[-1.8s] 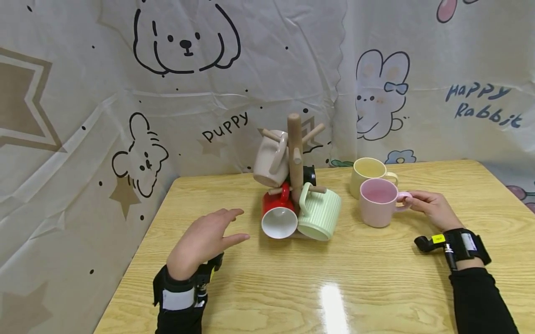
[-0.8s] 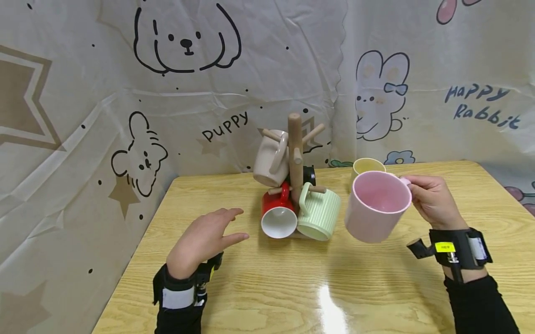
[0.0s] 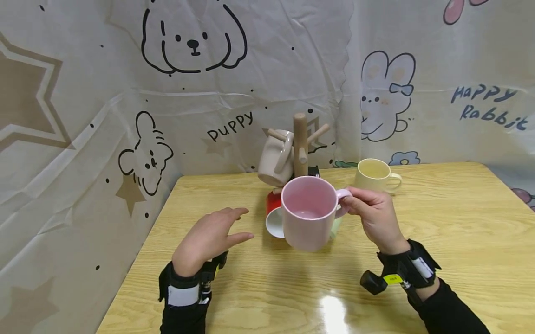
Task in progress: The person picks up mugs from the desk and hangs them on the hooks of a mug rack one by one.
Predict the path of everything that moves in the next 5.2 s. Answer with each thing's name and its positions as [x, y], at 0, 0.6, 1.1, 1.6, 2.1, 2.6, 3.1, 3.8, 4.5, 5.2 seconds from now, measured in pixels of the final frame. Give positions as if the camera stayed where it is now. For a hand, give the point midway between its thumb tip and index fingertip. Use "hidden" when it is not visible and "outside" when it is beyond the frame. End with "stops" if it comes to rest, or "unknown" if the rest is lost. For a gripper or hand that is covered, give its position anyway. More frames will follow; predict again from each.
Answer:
pink mug: [309, 213] [300, 226] [295, 225] [293, 225] [292, 223] [281, 192] [284, 186] [292, 183] [296, 181] [299, 183]
left hand: [245, 221] [247, 210] [278, 200] [288, 206] [287, 203] [269, 181] [272, 176] [279, 177] [282, 182] [273, 181]
right hand: [334, 192] [322, 207] [321, 207] [318, 210] [326, 199] [359, 183] [355, 184] [346, 190] [342, 193] [339, 194]

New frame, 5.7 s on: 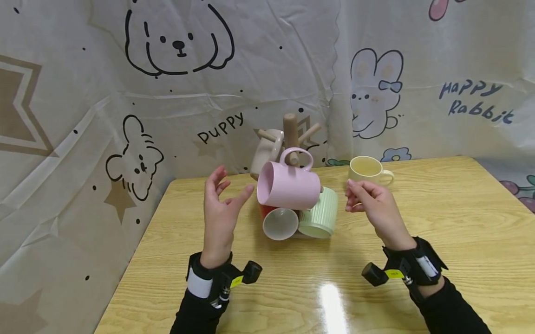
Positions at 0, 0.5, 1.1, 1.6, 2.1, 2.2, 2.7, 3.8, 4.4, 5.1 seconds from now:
left hand: [233, 177] [229, 199] [223, 208] [227, 210] stops
right hand: [338, 188] [335, 179] [307, 145] [296, 135] [297, 137] [297, 137] [302, 144] [294, 153] [293, 155] [349, 158]

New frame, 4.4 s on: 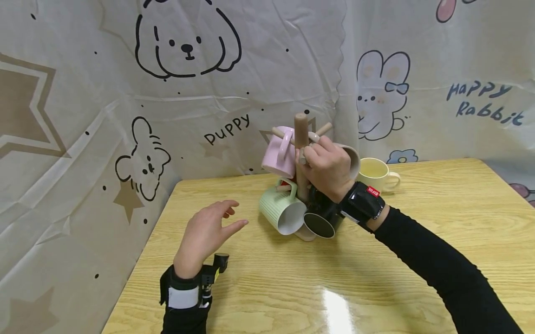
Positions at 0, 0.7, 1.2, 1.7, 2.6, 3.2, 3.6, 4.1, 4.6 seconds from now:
pale yellow mug: [374, 173] [374, 173] [374, 173] [374, 173] [370, 181] [405, 149] [415, 154] [357, 212] [310, 222]
right hand: [300, 157] [356, 160] [375, 174] [381, 167] [383, 179] [422, 152] [438, 149] [378, 184] [339, 204]

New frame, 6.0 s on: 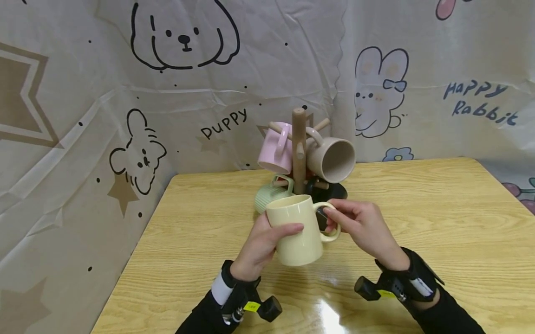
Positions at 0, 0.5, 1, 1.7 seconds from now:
pale yellow mug: [295, 230] [285, 198] [284, 183] hidden
left hand: [293, 211] [277, 185] [273, 171] unknown
right hand: [316, 210] [346, 179] [349, 178] unknown

